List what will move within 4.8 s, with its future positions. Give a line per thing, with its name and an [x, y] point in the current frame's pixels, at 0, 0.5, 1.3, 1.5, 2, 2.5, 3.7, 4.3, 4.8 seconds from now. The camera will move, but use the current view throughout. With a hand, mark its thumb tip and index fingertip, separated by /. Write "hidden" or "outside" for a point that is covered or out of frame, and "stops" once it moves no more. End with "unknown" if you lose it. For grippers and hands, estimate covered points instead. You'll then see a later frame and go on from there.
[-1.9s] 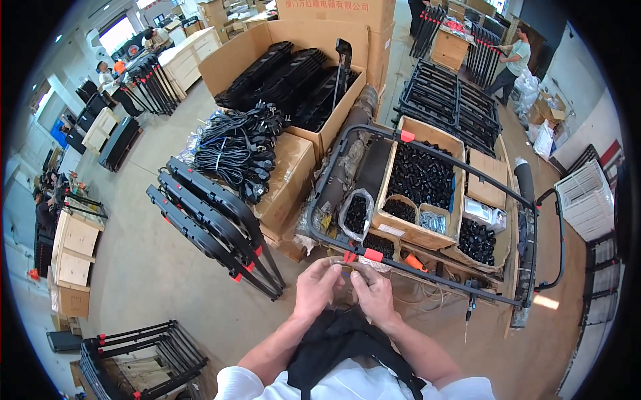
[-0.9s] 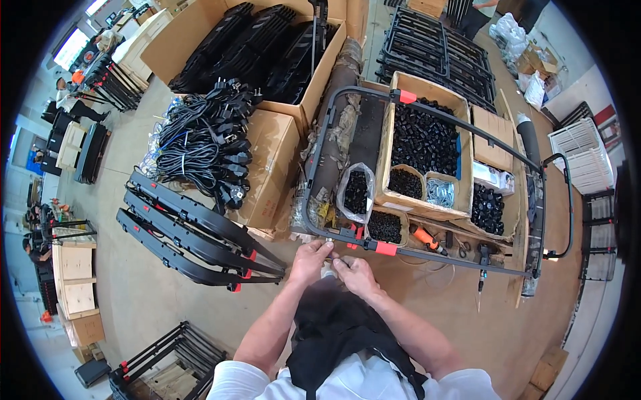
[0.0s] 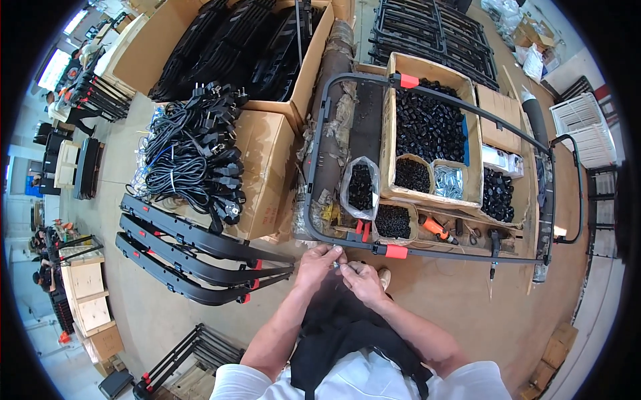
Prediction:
black power cord with colored wire ends: [338, 267] [337, 267] [340, 262] [336, 263] [335, 268] [338, 257] [336, 224] [350, 217] [349, 218]
left hand: [338, 250]/[341, 254] [335, 250]/[342, 251] [335, 252]/[342, 256] [319, 260]/[316, 251] [335, 282]/[338, 285] [334, 274]/[342, 280] [335, 252]/[340, 252] [340, 248]/[344, 251] [344, 249]/[348, 251]
right hand: [343, 266]/[344, 280] [345, 264]/[345, 279] [344, 263]/[338, 269] [342, 258]/[334, 266] [346, 255]/[346, 257] [341, 221]/[346, 231] [328, 195]/[332, 199] [359, 186]/[359, 186] [361, 192]/[363, 190]

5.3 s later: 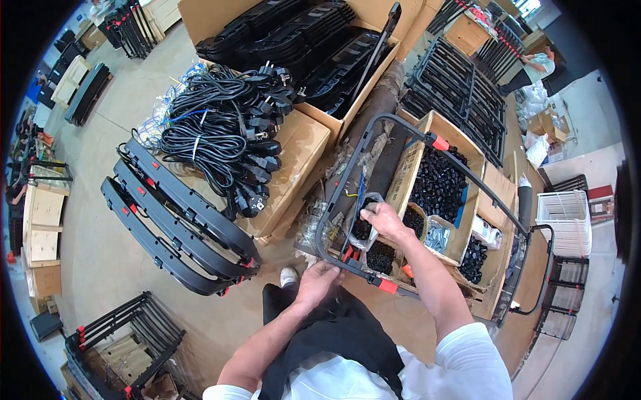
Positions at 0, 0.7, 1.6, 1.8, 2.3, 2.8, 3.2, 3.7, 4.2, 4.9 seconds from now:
black power cord with colored wire ends: [347, 240] [344, 242] [335, 255] [335, 256] [324, 271] [324, 270] [320, 271] [319, 270] [323, 268] [329, 262]
red-handled pliers: [352, 253] [352, 253] [352, 253] [352, 253] hidden hidden hidden hidden [342, 250] [325, 296]
left hand: [336, 268]/[338, 271] [335, 266]/[337, 268] [327, 261]/[326, 266] [326, 264]/[327, 270] [319, 277]/[322, 268] [319, 276]/[322, 271] [319, 277]/[323, 275] [318, 274]/[318, 276] [309, 278]/[313, 280] [322, 277]/[325, 275]
right hand: [362, 212]/[364, 217] [358, 336]/[351, 329] [331, 268]/[328, 265] [334, 270]/[330, 267] [331, 271]/[325, 263] [336, 273]/[335, 266] [328, 275]/[325, 270] [327, 280]/[325, 270] [329, 253]/[350, 247] [326, 313]/[340, 293]

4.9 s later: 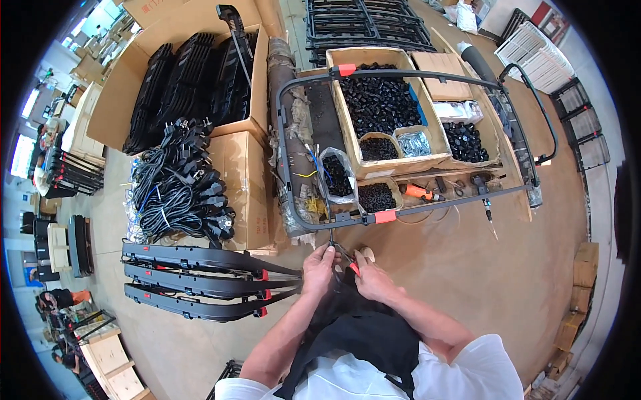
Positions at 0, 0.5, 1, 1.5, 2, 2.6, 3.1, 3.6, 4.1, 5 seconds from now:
black power cord with colored wire ends: [330, 232] [329, 235] [323, 218] [329, 206] [328, 203] [326, 199] [328, 200] [327, 197] [324, 196] [334, 253]
red-handled pliers: [350, 263] [348, 264] [348, 268] [335, 257] [339, 248] [331, 253] [341, 252] [349, 253] [344, 228] [347, 216]
dark vented plastic cover: [238, 45] [238, 45] [238, 45] [238, 45] [238, 45] [238, 45] [238, 45] [238, 45] [238, 45] [202, 48]
left hand: [332, 248]/[336, 244] [331, 245]/[333, 248] [326, 234]/[330, 241] [329, 206]/[317, 209] [331, 199]/[322, 201] [330, 197]/[320, 199] [328, 197]/[318, 201] [328, 196]/[319, 199] [326, 205]/[317, 208] [203, 89]/[198, 96]
right hand: [359, 277]/[360, 252] [359, 275]/[358, 246] [357, 282]/[352, 244] [342, 274]/[341, 240] [335, 268]/[338, 239] [333, 272]/[348, 236] [338, 274]/[337, 238] [351, 271]/[351, 261] [336, 233]/[341, 226] [403, 212]/[397, 209]

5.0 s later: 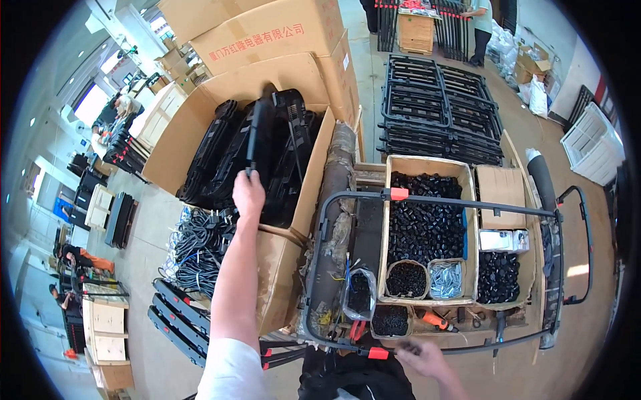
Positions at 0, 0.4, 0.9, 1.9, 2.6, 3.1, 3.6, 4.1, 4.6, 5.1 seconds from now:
dark vented plastic cover: [258, 132] [310, 255] [336, 267] [331, 270] stops
orange pneumatic screwdriver: [435, 320] [435, 320] [435, 320] [434, 318] [448, 359] [454, 387] [465, 360] [449, 350] [404, 333] [369, 301]
left hand: [256, 174]/[251, 179] [297, 300]/[294, 293] [322, 308]/[308, 290] [392, 327]/[392, 318] [393, 316]/[393, 313] [394, 311]/[400, 314] [392, 318]/[397, 314] [377, 342]/[382, 344] [344, 315]/[353, 316] [327, 284]/[336, 285]
right hand: [399, 354]/[398, 345] [333, 296]/[339, 281] [345, 293]/[344, 291] [429, 312]/[423, 315] [442, 356]/[439, 354] [437, 388]/[450, 370] [448, 363]/[462, 343] [430, 358]/[440, 332] [389, 343]/[398, 315] [352, 309]/[361, 281]

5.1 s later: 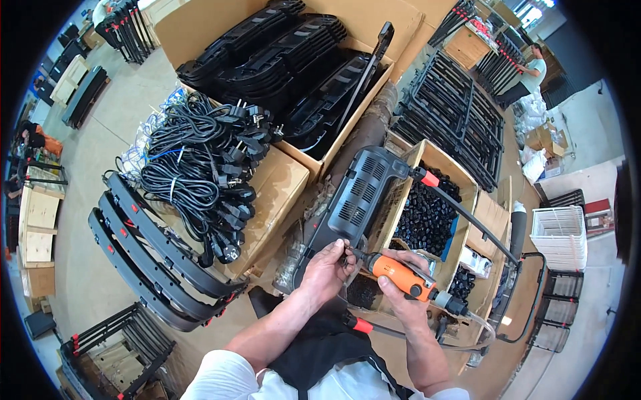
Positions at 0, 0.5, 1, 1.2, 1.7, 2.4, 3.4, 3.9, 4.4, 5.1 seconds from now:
orange pneumatic screwdriver: [404, 278] [379, 229] [362, 219] [363, 218] [388, 233] [412, 336] [388, 346] [382, 343] [363, 342] [379, 343]
left hand: [337, 240]/[346, 244] [342, 241]/[354, 246] [345, 243]/[355, 249] [351, 247]/[360, 250] [352, 250]/[360, 247] [341, 295]/[349, 304] [322, 313]/[329, 322] [338, 293]/[337, 291] [327, 288]/[333, 291] [312, 311]/[323, 315]
right hand: [380, 281]/[400, 255] [356, 232]/[370, 206] [341, 222]/[348, 202] [342, 224]/[347, 207] [362, 237]/[377, 210] [391, 339]/[410, 316] [369, 346]/[384, 328] [362, 345]/[376, 325] [347, 344]/[354, 329] [356, 346]/[370, 323]

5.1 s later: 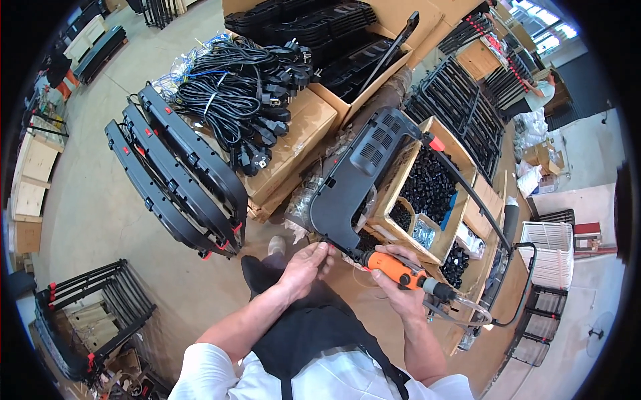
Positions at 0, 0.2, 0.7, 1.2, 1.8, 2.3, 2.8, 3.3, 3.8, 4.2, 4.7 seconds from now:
orange pneumatic screwdriver: [397, 271] [399, 273] [382, 275] [376, 270] [354, 257] [359, 249] [377, 231] [361, 204] [350, 201] [365, 199] [433, 181]
left hand: [324, 244]/[334, 251] [326, 244]/[335, 250] [323, 238]/[330, 246] [324, 241]/[333, 251] [318, 253]/[328, 258] [311, 237]/[319, 246] [321, 213]/[330, 216] [323, 217]/[335, 225] [323, 220]/[334, 226] [319, 211]/[330, 217] [366, 166]/[377, 173]
right hand: [373, 274]/[388, 249] [375, 277]/[391, 251] [359, 278]/[373, 254] [353, 275]/[366, 249] [337, 259]/[344, 240] [340, 257]/[348, 235] [354, 236]/[369, 209] [340, 208]/[352, 185] [331, 205]/[339, 188] [343, 203]/[354, 181] [413, 187]/[427, 164]

